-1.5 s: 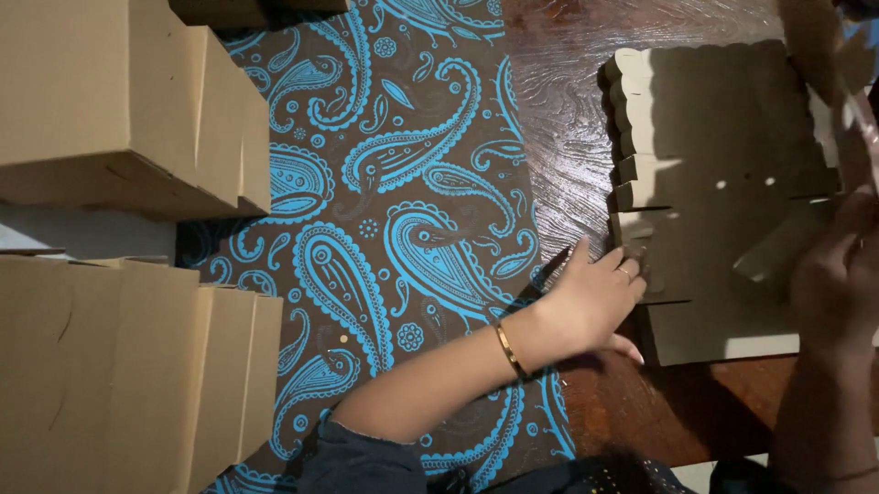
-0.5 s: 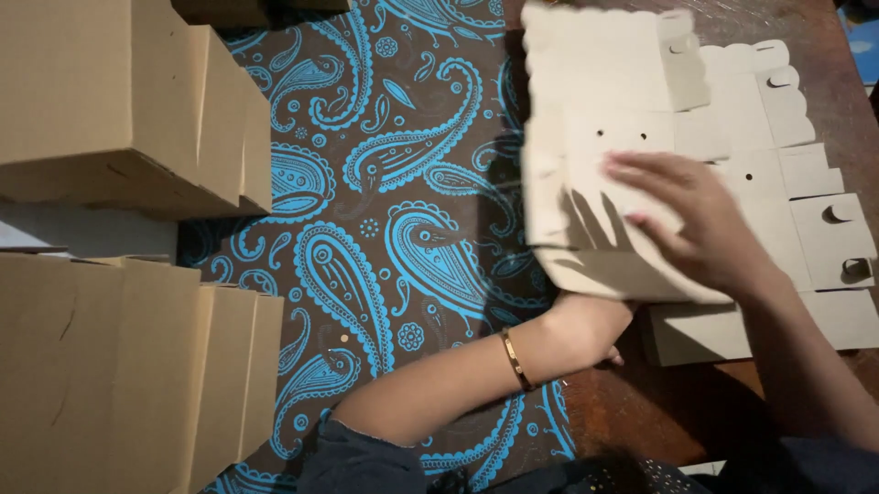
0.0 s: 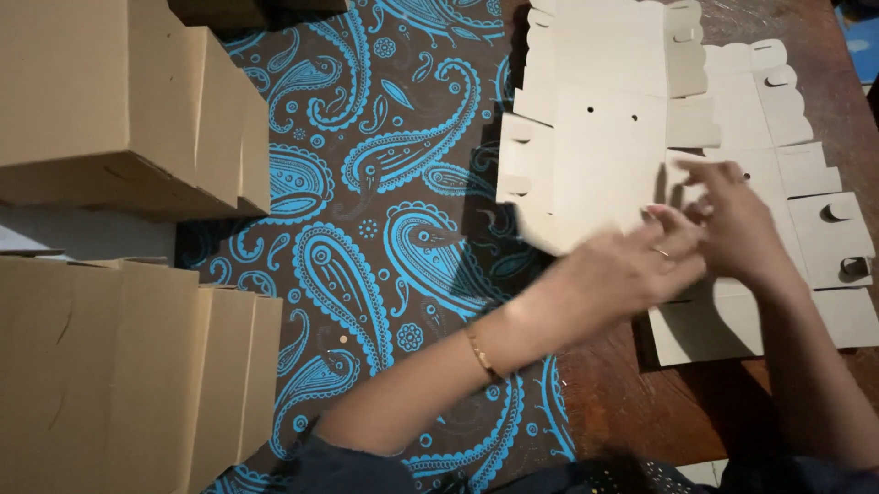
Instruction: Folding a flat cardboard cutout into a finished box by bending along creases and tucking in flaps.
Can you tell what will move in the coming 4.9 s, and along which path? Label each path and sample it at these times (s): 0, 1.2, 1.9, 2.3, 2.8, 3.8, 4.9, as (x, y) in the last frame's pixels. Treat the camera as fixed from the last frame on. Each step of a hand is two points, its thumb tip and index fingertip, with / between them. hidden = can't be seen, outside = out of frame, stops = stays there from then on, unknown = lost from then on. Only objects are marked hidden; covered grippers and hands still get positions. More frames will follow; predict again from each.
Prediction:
scalloped brown cardboard box cutout: (608, 130) (483, 138) (484, 132) (493, 113) (475, 134) (468, 149) (473, 159)
left hand: (638, 278)/(690, 256) (420, 274)/(436, 228) (432, 268)/(442, 219) (433, 246)/(450, 207) (423, 212)/(374, 167) (394, 202)/(383, 206) (459, 237)/(430, 182)
right hand: (661, 215)/(679, 164) (788, 248)/(866, 224) (657, 276)/(697, 196) (554, 225)/(552, 205) (577, 189)/(587, 167) (589, 189)/(590, 176) (546, 242)/(550, 167)

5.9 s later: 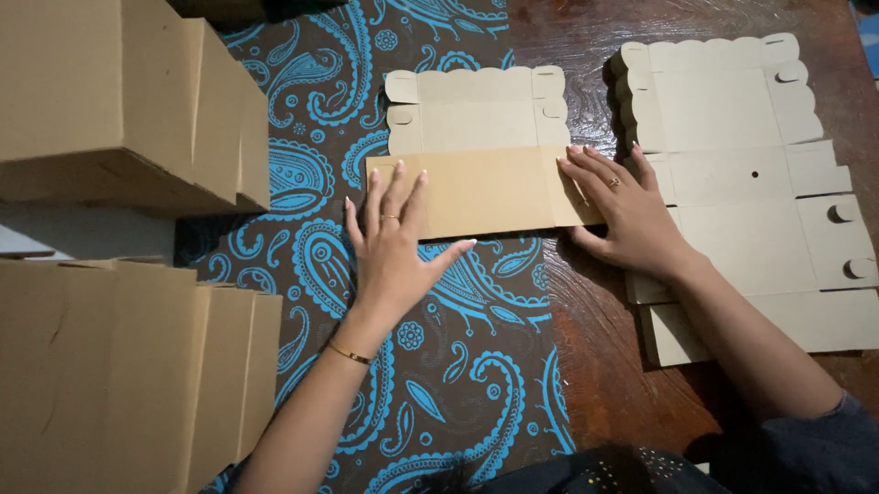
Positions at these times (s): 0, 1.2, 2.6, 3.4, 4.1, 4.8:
scalloped brown cardboard box cutout: (478, 156) (478, 163) (485, 176) (523, 216) (487, 144) (482, 105)
left hand: (468, 245)/(424, 179) (366, 207)/(360, 207) (475, 263)/(427, 175) (411, 219)/(405, 221) (484, 264)/(467, 206) (439, 214)/(416, 169)
right hand: (565, 231)/(561, 169) (600, 254)/(604, 155) (560, 250)/(556, 172) (629, 192)/(649, 195) (553, 240)/(560, 192) (578, 198)/(572, 217)

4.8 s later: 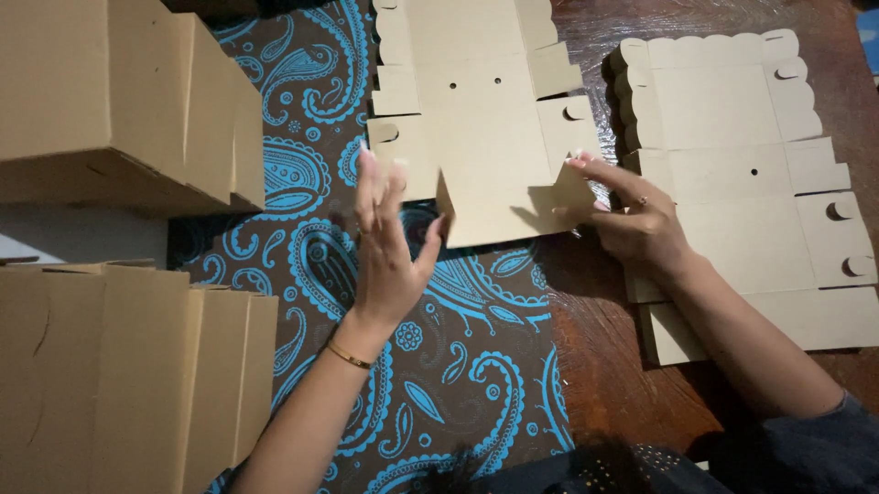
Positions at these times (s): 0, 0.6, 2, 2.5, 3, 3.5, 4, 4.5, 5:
scalloped brown cardboard box cutout: (479, 107) (480, 107) (481, 117) (473, 132) (472, 131) (480, 133) (480, 144) stops
left hand: (435, 219)/(411, 174) (474, 250)/(478, 214) (431, 235)/(458, 218) (483, 273)/(483, 249) (462, 280)/(489, 234) (450, 268)/(490, 243) (478, 260)/(471, 216) (469, 240)/(424, 176) (470, 243)/(422, 156)
right hand: (577, 202)/(571, 221) (547, 242)/(533, 209) (568, 213)/(557, 204) (563, 250)/(545, 234) (571, 252)/(531, 214) (558, 254)/(528, 237) (556, 244)/(546, 213) (544, 232)/(540, 190) (544, 236)/(559, 152)

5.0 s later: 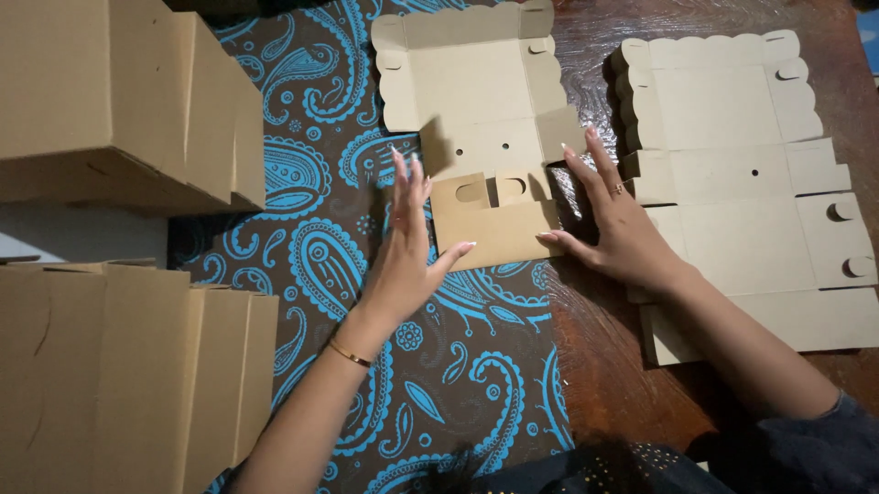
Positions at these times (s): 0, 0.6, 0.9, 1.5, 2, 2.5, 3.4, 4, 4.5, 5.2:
scalloped brown cardboard box cutout: (481, 144) (483, 144) (481, 144) (481, 148) (484, 164) (483, 164) (490, 185) (497, 217) (499, 226) (512, 261)
left hand: (471, 242)/(424, 155) (493, 278)/(459, 193) (491, 277)/(461, 198) (485, 285)/(488, 254) (396, 201)/(411, 180) (445, 132)/(366, 91) (453, 135)/(436, 142) (468, 152)/(379, 86) (458, 138)/(418, 78) (440, 123)/(416, 108)
right hand: (545, 235)/(560, 151) (553, 241)/(549, 166) (547, 244)/(542, 171) (566, 232)/(565, 160) (553, 217)/(546, 161) (509, 150)/(526, 129) (518, 142)/(518, 137) (513, 150)/(536, 100) (519, 148)/(529, 87) (542, 114)/(559, 87)

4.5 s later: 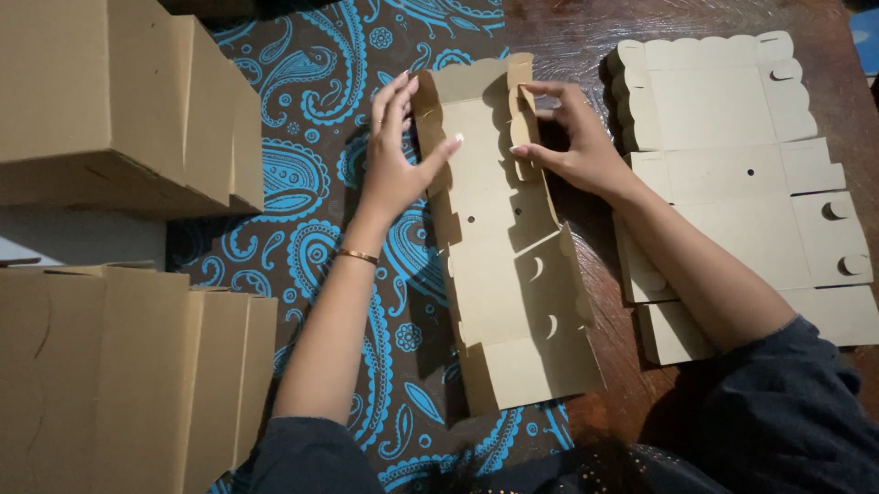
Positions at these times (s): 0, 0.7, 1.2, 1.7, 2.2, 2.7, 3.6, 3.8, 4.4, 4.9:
scalloped brown cardboard box cutout: (497, 226) (510, 261) (507, 254) (504, 217) (484, 179) (493, 162) (476, 127) (494, 99) (511, 83) (472, 70)
left hand: (456, 139)/(416, 80) (438, 124)/(414, 110) (447, 125)/(425, 149) (448, 125)/(450, 119) (428, 114)/(423, 105) (431, 122)/(424, 103) (422, 118)/(393, 88) (451, 124)/(425, 81) (468, 202)/(492, 122) (452, 156)/(464, 125)
right hand: (517, 149)/(526, 88) (539, 115)/(556, 88) (544, 107)/(551, 119) (561, 93)/(559, 109) (537, 115)/(540, 141) (551, 98)/(548, 125) (532, 131)/(530, 121) (539, 121)/(548, 107) (559, 105)/(560, 88) (542, 149)/(520, 107)

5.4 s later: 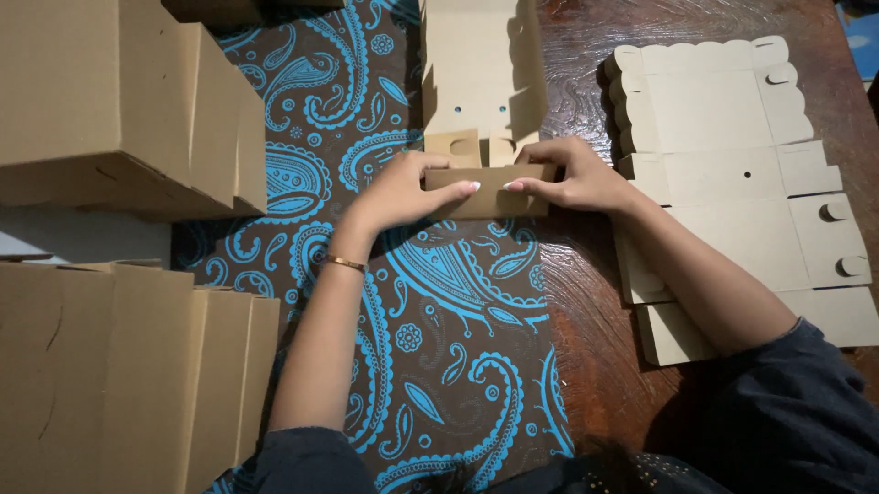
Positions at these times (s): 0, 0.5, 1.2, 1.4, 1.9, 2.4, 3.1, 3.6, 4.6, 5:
scalloped brown cardboard box cutout: (482, 113) (494, 183) (488, 192) (491, 203) (488, 216) (492, 225) (497, 252) (497, 252) (496, 244) (492, 244)
left hand: (475, 189)/(469, 187) (473, 284)/(478, 260) (489, 270)/(492, 251) (485, 303)/(492, 281) (493, 356)/(491, 295) (498, 359)/(488, 311) (495, 399)/(486, 271) (475, 356)/(493, 287) (472, 330)/(483, 309) (480, 317)/(460, 276)
right hand: (511, 185)/(513, 179) (525, 270)/(536, 265) (528, 307)/(518, 268) (536, 324)/(524, 287) (538, 338)/(526, 285) (545, 345)/(540, 299) (587, 374)/(542, 325) (586, 377)/(529, 316) (573, 317)/(550, 303) (564, 293)/(576, 269)

